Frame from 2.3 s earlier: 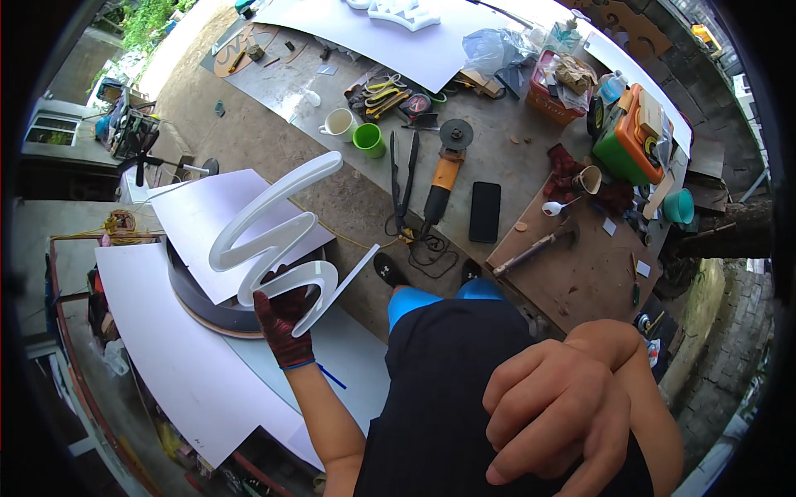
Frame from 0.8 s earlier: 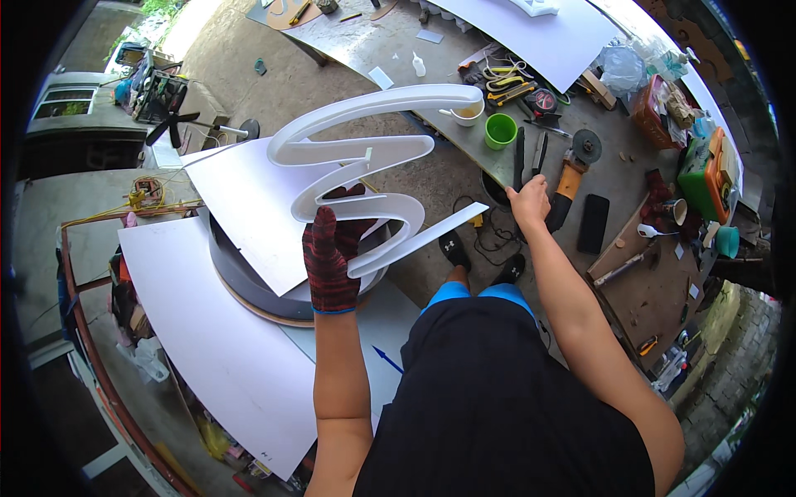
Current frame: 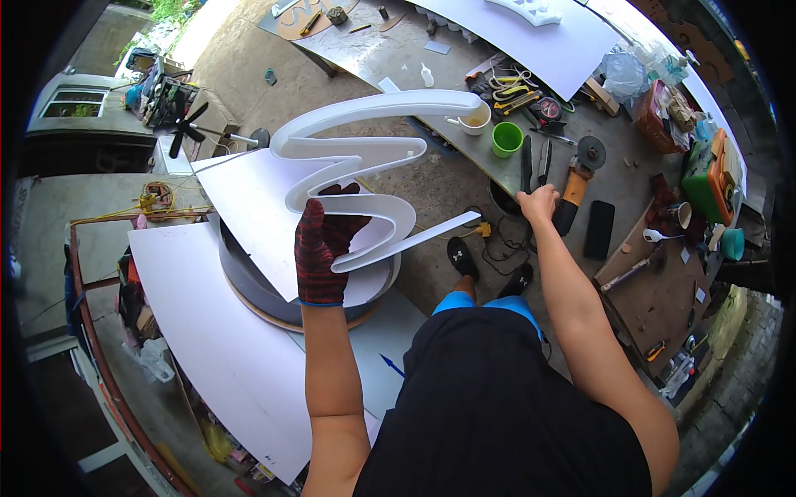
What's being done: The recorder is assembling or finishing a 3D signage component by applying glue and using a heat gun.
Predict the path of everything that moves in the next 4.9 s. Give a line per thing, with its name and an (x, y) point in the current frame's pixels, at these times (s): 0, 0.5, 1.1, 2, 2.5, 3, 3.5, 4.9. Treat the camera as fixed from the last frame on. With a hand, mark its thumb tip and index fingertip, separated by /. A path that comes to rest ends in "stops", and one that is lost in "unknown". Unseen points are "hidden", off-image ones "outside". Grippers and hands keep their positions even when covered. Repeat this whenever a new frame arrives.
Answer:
white curved 3D sign letter: (361, 169) (347, 155) (415, 148) (439, 156) (440, 153) (442, 156) (445, 159) (531, 144)
black flat iron hair straightener: (535, 178) (531, 193) (509, 251) (515, 262) (520, 262) (520, 262) (519, 264) (580, 255)
left hand: (313, 202)/(333, 181) (293, 181)/(315, 163) (369, 169)/(384, 156) (408, 173)/(415, 164) (406, 173)/(413, 160) unknown
right hand: (523, 194)/(547, 189) (531, 227)/(549, 198) (539, 268)/(532, 228) (546, 272)/(535, 240) (553, 270)/(544, 235) (555, 270)/(543, 235) (553, 272)/(542, 239) (576, 302)/(572, 276)

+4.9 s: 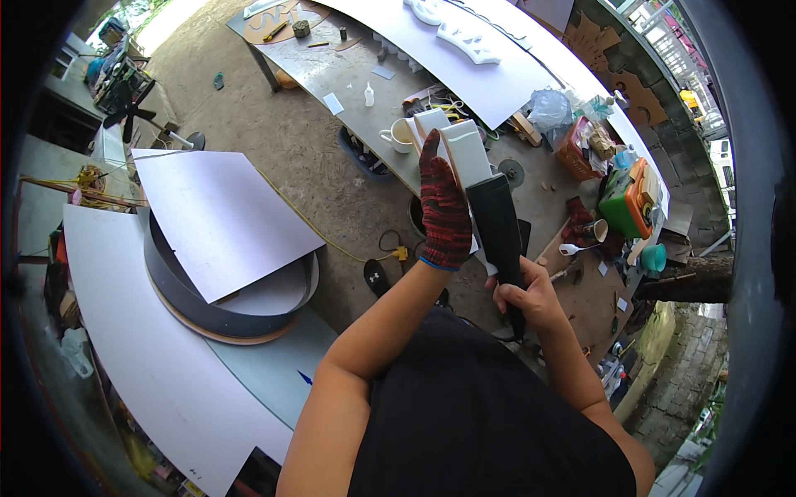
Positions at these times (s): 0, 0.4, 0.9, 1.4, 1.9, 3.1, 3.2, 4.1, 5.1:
white curved 3D sign letter: (458, 149) (454, 151) (452, 151) (463, 148) (471, 138) (504, 179) (504, 184) (454, 191) (489, 221)
black flat iron hair straightener: (500, 242) (496, 244) (497, 244) (508, 246) (526, 240) (532, 268) (532, 269) (522, 297) (497, 305)
left hand: (437, 159)/(438, 134) (429, 161)/(447, 147) (438, 162)/(436, 139) (445, 161)/(443, 138) (473, 151)/(459, 125) (489, 167)/(500, 156) (494, 177)/(505, 165) (435, 172)/(467, 170) (471, 208)/(482, 204)
right hand: (499, 289)/(493, 268) (496, 290)/(489, 268) (496, 290)/(489, 271) (502, 296)/(494, 274) (522, 294)/(503, 267) (551, 311)/(536, 276) (558, 311)/(541, 280) (548, 342)/(535, 302) (530, 344)/(521, 301)

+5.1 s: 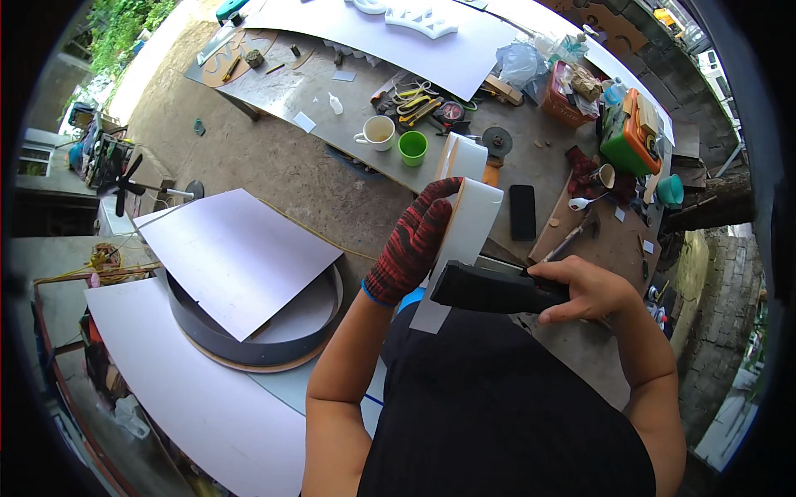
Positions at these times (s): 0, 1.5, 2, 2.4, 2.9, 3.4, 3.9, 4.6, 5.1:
white curved 3D sign letter: (470, 206) (501, 209) (498, 210) (501, 210) (499, 209) (499, 211) (497, 210) (498, 214) (493, 209)
black flat iron hair straightener: (501, 290) (523, 281) (514, 279) (513, 277) stops
left hand: (445, 200)/(462, 189) (492, 217)/(499, 200) (479, 224)/(490, 201) (476, 230)/(489, 201) (476, 227)/(488, 202) (475, 234)/(489, 203) (474, 236)/(488, 204) (478, 233)/(491, 207) (471, 234)/(484, 205)
right hand: (542, 326)/(528, 280) (547, 317)/(531, 296) (539, 313)/(528, 299) (538, 307)/(531, 300) (536, 307)/(532, 300) (535, 308)/(533, 302) (533, 310)/(531, 303) stops

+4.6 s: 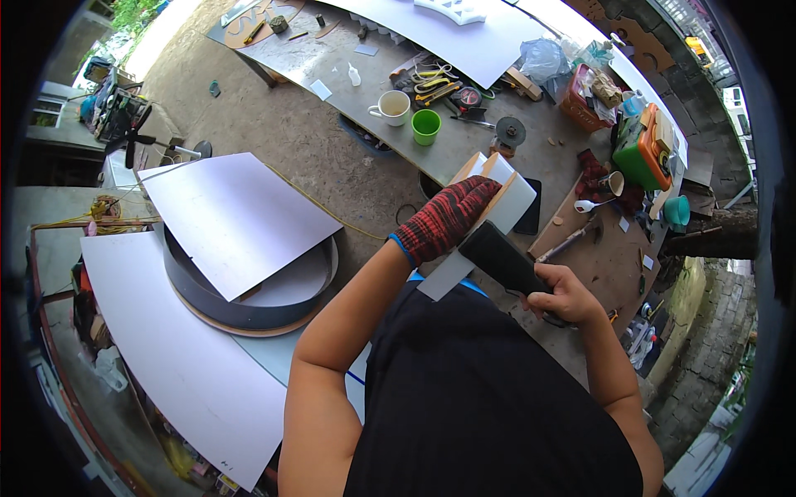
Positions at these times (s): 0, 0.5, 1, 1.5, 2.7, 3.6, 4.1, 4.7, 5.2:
white curved 3D sign letter: (504, 198) (500, 193) (494, 192) (473, 200) (499, 210) (509, 205) (513, 205) (515, 199) (516, 199)
black flat iron hair straightener: (509, 265) (506, 263) (500, 257) (489, 267) (502, 272) (509, 271) (514, 269) stops
left hand: (481, 214)/(498, 189) (474, 214)/(491, 187) (469, 209)/(489, 183) (459, 197)/(470, 189) (476, 218)/(493, 192) (481, 217)/(502, 193) (490, 218)/(507, 193) stops
right hand: (529, 300)/(525, 291) (526, 298)/(523, 290) (521, 294)/(516, 280) (510, 300)/(500, 277) (522, 307)/(516, 296) (527, 307)/(526, 300) (532, 305)/(528, 297) stops

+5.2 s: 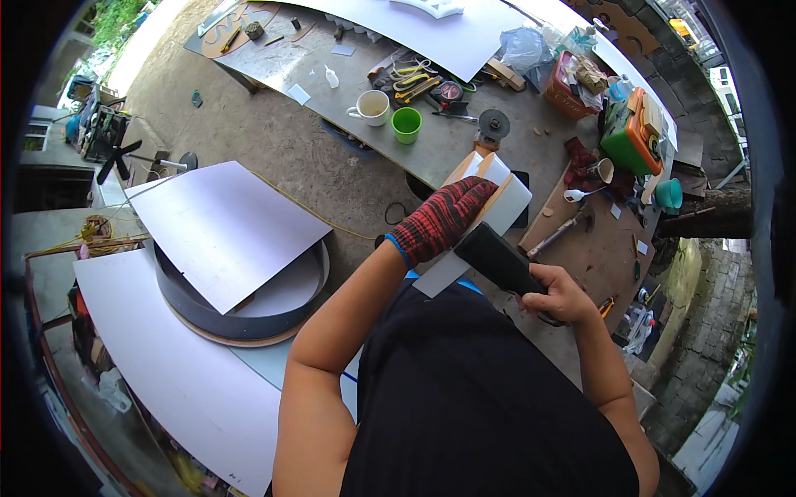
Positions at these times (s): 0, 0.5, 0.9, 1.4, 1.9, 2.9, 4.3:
white curved 3D sign letter: (501, 196) (496, 202) (488, 208) (481, 208) (480, 205) (479, 214) (473, 211)
black flat iron hair straightener: (504, 265) (500, 268) (493, 273) (489, 273) (487, 271) (481, 300) (480, 293)
left hand: (476, 213)/(491, 189) (469, 220)/(491, 191) (464, 223)/(484, 198) (461, 220)/(476, 196) (460, 215)/(475, 194) (463, 220)/(476, 209) (458, 215)/(469, 205)
right hand: (523, 300)/(521, 292) (521, 304)/(519, 296) (517, 307)/(509, 294) (513, 306)/(504, 291) (511, 304)/(499, 285) (506, 330)/(503, 297) (505, 324)/(500, 290)

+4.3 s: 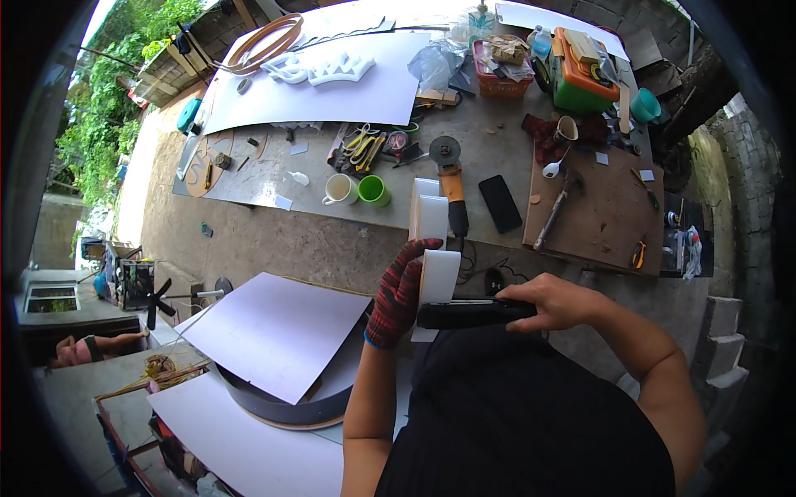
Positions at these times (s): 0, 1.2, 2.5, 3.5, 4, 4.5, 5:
white curved 3D sign letter: (434, 248) (431, 243) (442, 236) (442, 239) (441, 240) (445, 238) (450, 235)
black flat iron hair straightener: (479, 312) (475, 308) (487, 300) (487, 301) (486, 303) (485, 299) (491, 292)
left hand: (418, 261)/(434, 243) (410, 250)/(430, 239) (430, 246)/(448, 236) (429, 247)/(447, 237) (429, 249)/(445, 238) (426, 244)/(444, 235) (440, 241)/(450, 226)
right hand: (512, 330)/(499, 301) (511, 330)/(500, 303) (520, 319)/(509, 291) (519, 320)/(508, 290) (518, 322)/(507, 292) (519, 319)/(509, 292) (521, 316)/(514, 294)

